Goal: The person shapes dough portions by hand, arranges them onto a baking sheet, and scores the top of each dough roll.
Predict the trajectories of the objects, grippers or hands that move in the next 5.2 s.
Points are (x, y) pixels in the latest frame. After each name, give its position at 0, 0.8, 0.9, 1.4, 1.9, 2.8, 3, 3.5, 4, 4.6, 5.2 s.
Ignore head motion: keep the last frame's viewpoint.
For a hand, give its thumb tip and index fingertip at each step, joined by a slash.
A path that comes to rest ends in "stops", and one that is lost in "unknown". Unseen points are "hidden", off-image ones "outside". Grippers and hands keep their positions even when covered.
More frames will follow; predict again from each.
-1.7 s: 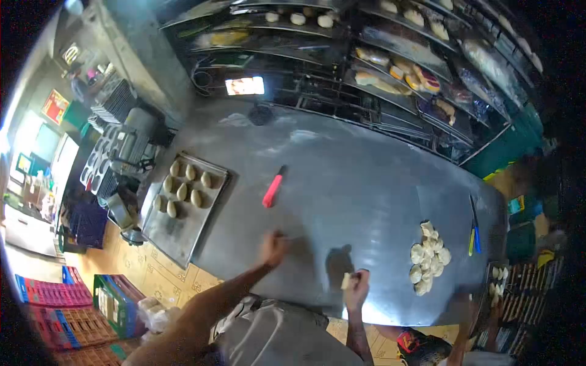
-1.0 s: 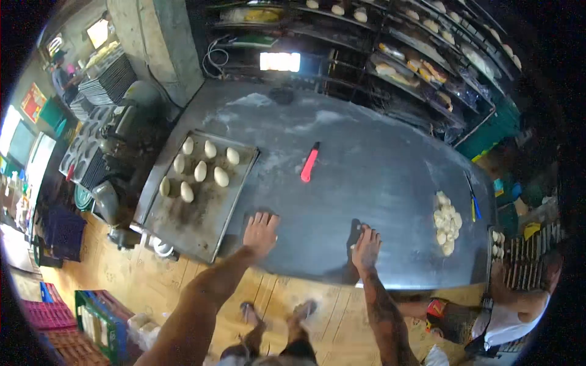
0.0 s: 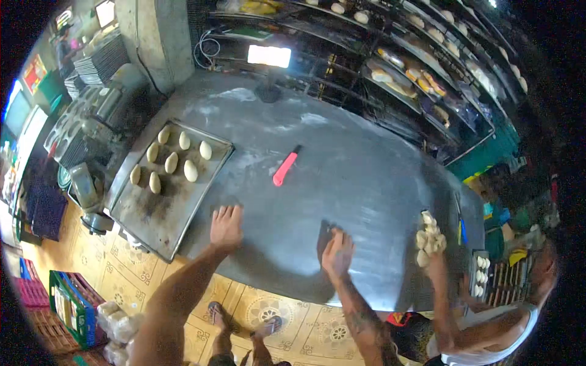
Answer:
oval dough roll: hidden (322, 265) (326, 265) (320, 264) hidden hidden hidden (257, 238) (178, 194) stops
oval dough roll: hidden hidden hidden hidden hidden hidden hidden (185, 227) (142, 205) (142, 213) (142, 213)
left hand: (241, 220)/(236, 208) (240, 234)/(239, 227) (240, 228)/(238, 221) (243, 234)/(238, 231) (260, 210)/(254, 204) (272, 188)/(268, 175) (274, 205)/(269, 187) (181, 236)/(183, 223) (139, 211)/(139, 206) (271, 223)/(275, 218) (422, 226)/(425, 220)
right hand: (332, 240)/(335, 230) (326, 254)/(329, 246) (331, 243)/(334, 237) (324, 243)/(328, 236) (320, 219)/(325, 212) (315, 182)/(322, 177) (312, 200)/(322, 190) (240, 242)/(246, 227) (158, 195)/(169, 175) (353, 244)/(358, 236) (418, 237)/(422, 237)

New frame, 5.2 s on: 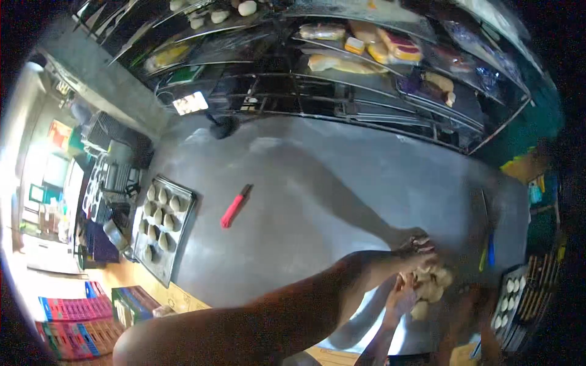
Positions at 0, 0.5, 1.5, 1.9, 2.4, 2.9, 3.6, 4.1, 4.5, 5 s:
oval dough roll: hidden (404, 283) (253, 291) (255, 290) (255, 290) (255, 290) (255, 290) (254, 292) (254, 293) hidden
left hand: (417, 256)/(425, 246) (261, 256)/(262, 252) (189, 257)/(187, 253) (195, 254)/(196, 246) (197, 256)/(199, 247) (196, 252)/(193, 247) (198, 254)/(195, 246) (194, 248)/(192, 244) (191, 252)/(190, 248) (197, 251)/(192, 245)
right hand: (400, 277)/(411, 273) (389, 294)/(400, 286) (246, 279)/(255, 278) (171, 119)/(171, 103) (172, 106)/(175, 97) (171, 106)/(174, 97) (172, 105)/(168, 98) (242, 271)/(248, 269) (260, 288)/(266, 286) (248, 274)/(251, 270)

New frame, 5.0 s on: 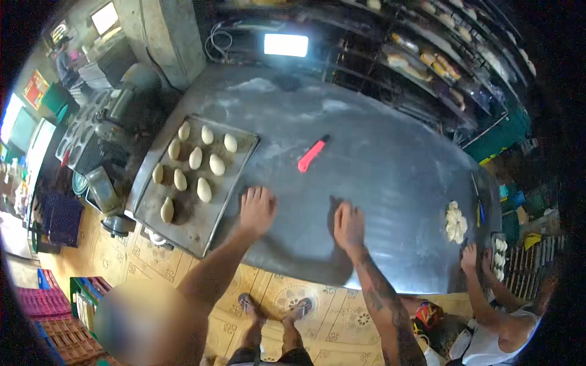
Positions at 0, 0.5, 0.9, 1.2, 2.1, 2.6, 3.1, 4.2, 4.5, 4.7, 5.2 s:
oval dough roll: hidden hidden hidden hidden (343, 225) (336, 207) (329, 188) (202, 216) (185, 214) stops
left hand: (273, 197)/(264, 190) (270, 216)/(264, 204) (274, 194)/(266, 185) (265, 194)/(260, 175) (268, 207)/(266, 197) (278, 200)/(272, 190) (294, 154)/(289, 149) (149, 200)/(146, 196) (148, 198)/(144, 193) (137, 205)/(128, 198) (170, 315)/(168, 313)
right hand: (341, 218)/(343, 213) (338, 218)/(338, 213) (343, 207)/(342, 199) (349, 201)/(349, 192) (347, 206)/(349, 201) (338, 201)/(343, 194) (333, 167)/(338, 157) (189, 221)/(193, 203) (171, 205)/(183, 182) (231, 95)/(239, 82) (269, 42)/(273, 36)

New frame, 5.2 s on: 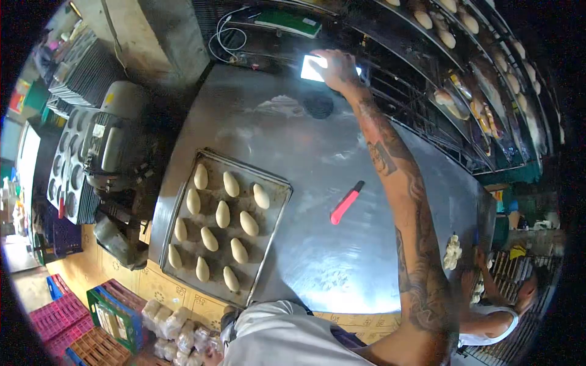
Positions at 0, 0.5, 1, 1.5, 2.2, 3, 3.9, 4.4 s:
metal baking sheet: (223, 228) (223, 228) (223, 228) (223, 228) (223, 228) (217, 240) stops
pink utility knife: (346, 204) (346, 204) (346, 204) (346, 204) (346, 204) (344, 206) (225, 310) (221, 316)
left hand: (214, 343)/(210, 339) (204, 333)/(202, 330) (199, 322)/(199, 319) (165, 296)/(167, 294) (195, 296)/(198, 290) (193, 293)/(188, 282) (207, 305)/(206, 300) (203, 304)/(201, 298)
right hand: (309, 65)/(314, 54) (310, 60)/(317, 50) outside unknown

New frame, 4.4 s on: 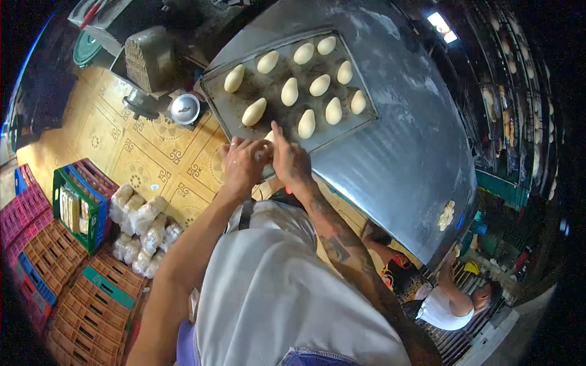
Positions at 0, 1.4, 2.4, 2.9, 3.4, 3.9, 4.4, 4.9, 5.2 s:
pink utility knife: (287, 174) (264, 153) (250, 128) (262, 111) (274, 95) (285, 81) (277, 95) (281, 136) (312, 117)
left hand: (267, 153)/(267, 144) (244, 115)/(241, 109) (226, 82)/(223, 80) (216, 91)/(215, 84) (270, 71)/(267, 61) (266, 64)/(266, 56) (258, 68)/(258, 59) (254, 67)/(252, 63) (289, 100)/(290, 89)
right hand: (282, 152)/(280, 129) (255, 122)/(255, 98) (239, 95)/(238, 73) (255, 82)/(256, 60) (302, 88)/(305, 71) (279, 50)/(282, 35) (271, 64)/(272, 45) (274, 106)/(274, 88) (303, 91)/(299, 74)

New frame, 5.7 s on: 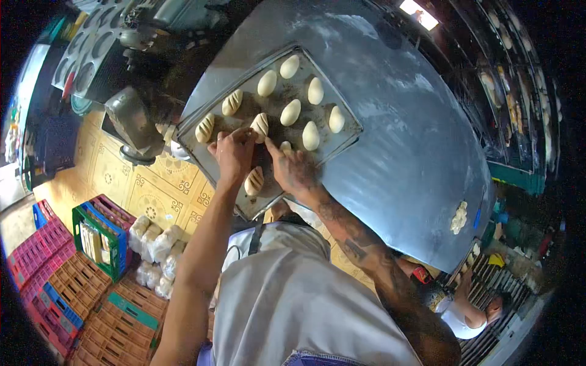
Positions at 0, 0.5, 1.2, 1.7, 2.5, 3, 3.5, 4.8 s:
pink utility knife: (294, 174) (308, 194) (325, 188) (336, 185) (325, 157) (317, 140) (310, 155) (289, 135)
left hand: (251, 137)/(249, 132) (255, 147)/(252, 142) (276, 167)/(274, 161) (292, 161)/(289, 151) (307, 146)/(304, 139) (291, 123)/(290, 113) (286, 112)/(283, 108) (256, 87)/(256, 81)
right hand: (271, 152)/(265, 132) (288, 163)/(280, 146) (296, 183)/(290, 159) (323, 156)/(319, 138) (325, 153)/(318, 132) (303, 109)/(302, 91) (296, 117)/(295, 100) (272, 95)/(271, 80)

